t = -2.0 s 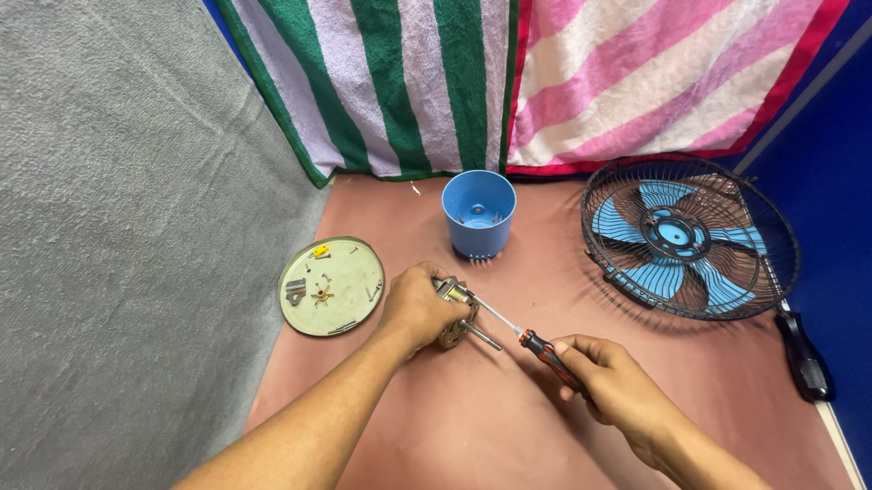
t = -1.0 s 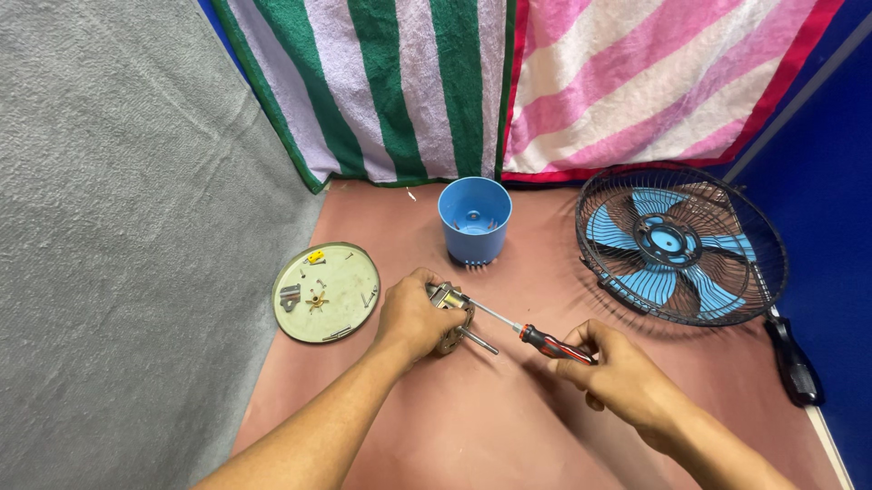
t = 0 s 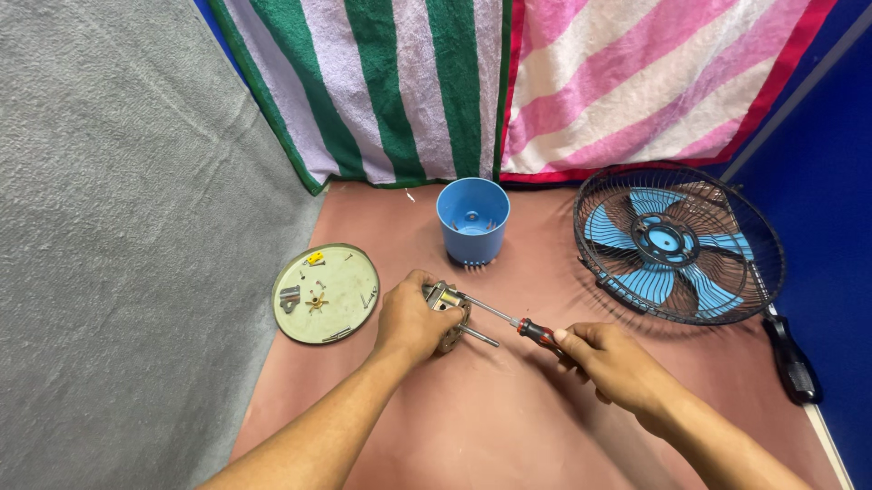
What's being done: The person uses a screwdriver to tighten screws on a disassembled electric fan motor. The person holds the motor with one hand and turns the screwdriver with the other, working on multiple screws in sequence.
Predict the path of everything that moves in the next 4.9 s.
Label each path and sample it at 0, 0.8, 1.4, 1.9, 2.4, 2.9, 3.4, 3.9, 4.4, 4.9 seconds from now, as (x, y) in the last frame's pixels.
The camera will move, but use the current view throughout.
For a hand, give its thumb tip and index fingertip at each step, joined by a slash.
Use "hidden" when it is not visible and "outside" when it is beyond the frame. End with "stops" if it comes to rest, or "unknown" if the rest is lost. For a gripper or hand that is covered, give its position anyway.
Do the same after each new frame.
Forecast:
right hand: (559, 337)/(561, 366) (551, 335)/(546, 374) (550, 351)/(547, 383) (543, 346)/(538, 375) (542, 349)/(536, 376) (549, 348)/(542, 379) (535, 361)/(552, 368) (553, 340)/(563, 367) (556, 343)/(559, 368) (550, 361)/(557, 357)

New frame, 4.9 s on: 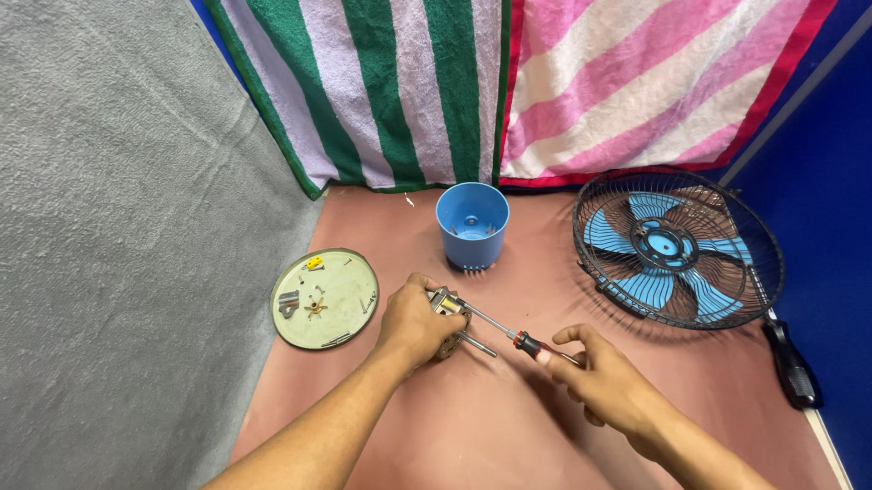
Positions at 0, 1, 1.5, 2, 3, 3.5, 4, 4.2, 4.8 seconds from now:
right hand: (549, 365)/(557, 360) (557, 360)/(561, 377) (565, 342)/(557, 356) (546, 358)/(566, 357) (544, 376)/(562, 371) (550, 380)/(567, 378) (544, 382)/(563, 373) (552, 372)/(563, 373) (549, 372)/(563, 371)

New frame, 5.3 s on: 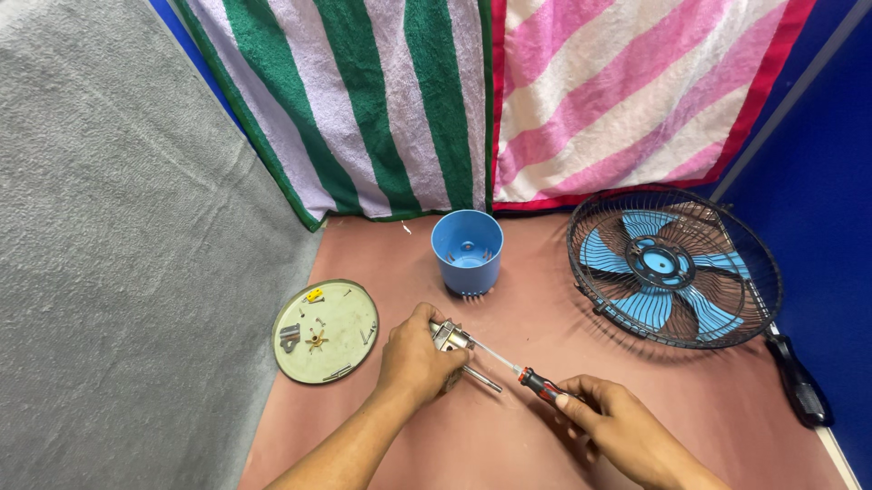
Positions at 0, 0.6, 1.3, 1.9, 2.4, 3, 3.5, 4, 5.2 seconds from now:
right hand: (554, 400)/(556, 407) (557, 396)/(568, 399) (553, 397)/(570, 395) (566, 373)/(571, 399) (562, 380)/(565, 386) (562, 380)/(576, 388) (568, 378)/(575, 397) (558, 390)/(574, 385) (561, 397)/(576, 394)

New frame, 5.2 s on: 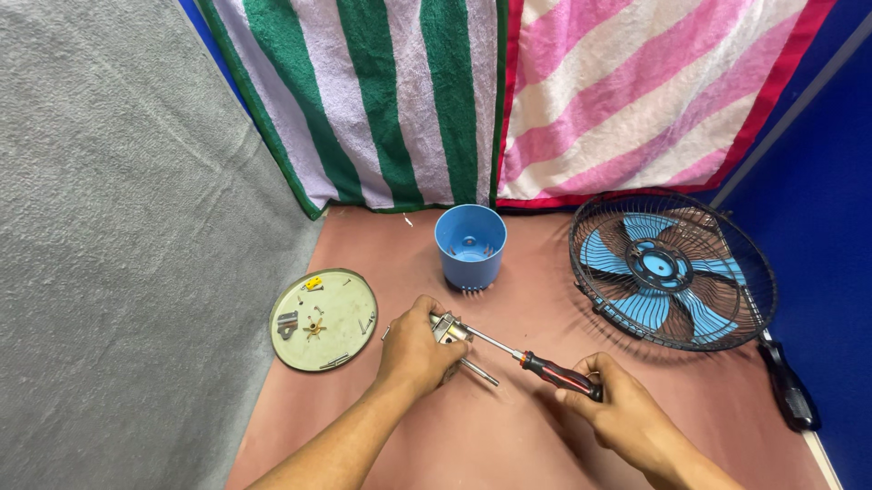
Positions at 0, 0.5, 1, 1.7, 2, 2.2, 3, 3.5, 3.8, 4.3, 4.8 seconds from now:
right hand: (558, 392)/(572, 389) (559, 373)/(572, 393) (562, 374)/(570, 395) (559, 373)/(571, 387) (553, 385)/(572, 384) (564, 379)/(572, 405) (561, 385)/(574, 386) (557, 376)/(570, 388) (549, 386)/(564, 395) (545, 385)/(561, 386) (541, 401)/(561, 398)

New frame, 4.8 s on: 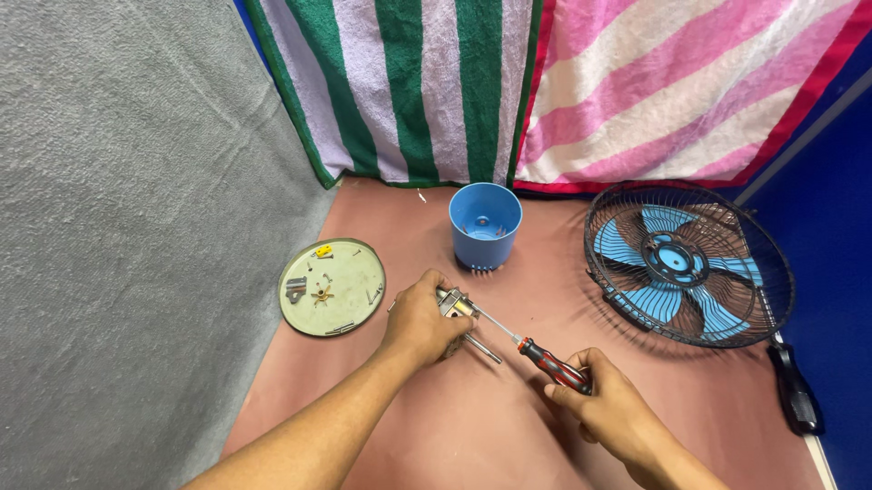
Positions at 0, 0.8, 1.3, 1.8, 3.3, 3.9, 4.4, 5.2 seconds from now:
right hand: (543, 384)/(563, 383) (552, 375)/(564, 387) (561, 370)/(555, 391) (558, 370)/(558, 388) (550, 376)/(565, 383) (558, 365)/(557, 393) stops

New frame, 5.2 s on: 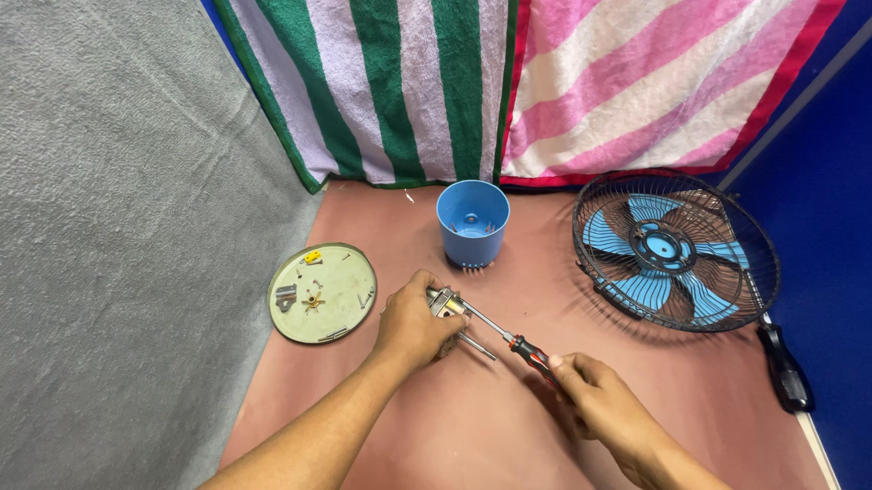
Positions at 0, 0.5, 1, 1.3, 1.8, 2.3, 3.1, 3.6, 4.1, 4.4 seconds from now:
red and black screwdriver: (519, 344) (518, 344) (521, 342) (518, 347) (520, 344) (518, 342) (518, 342) (527, 348) (536, 352) (526, 353)
left hand: (464, 320)/(441, 292) (464, 319)/(441, 291) (464, 322)/(442, 292) (465, 324)/(442, 292) (464, 326)/(440, 291) (466, 324)/(438, 290) (460, 325)/(437, 290) (470, 332)/(447, 295) (452, 348)/(414, 302) (451, 353)/(422, 322)
right hand: (552, 360)/(552, 387) (556, 356)/(547, 387) (548, 365)/(552, 383) (553, 359)/(541, 389) (543, 374)/(552, 371) (535, 377)/(544, 370) (544, 362)/(545, 380) (549, 370)/(551, 382) (554, 379)/(549, 382) (546, 385)/(539, 377)

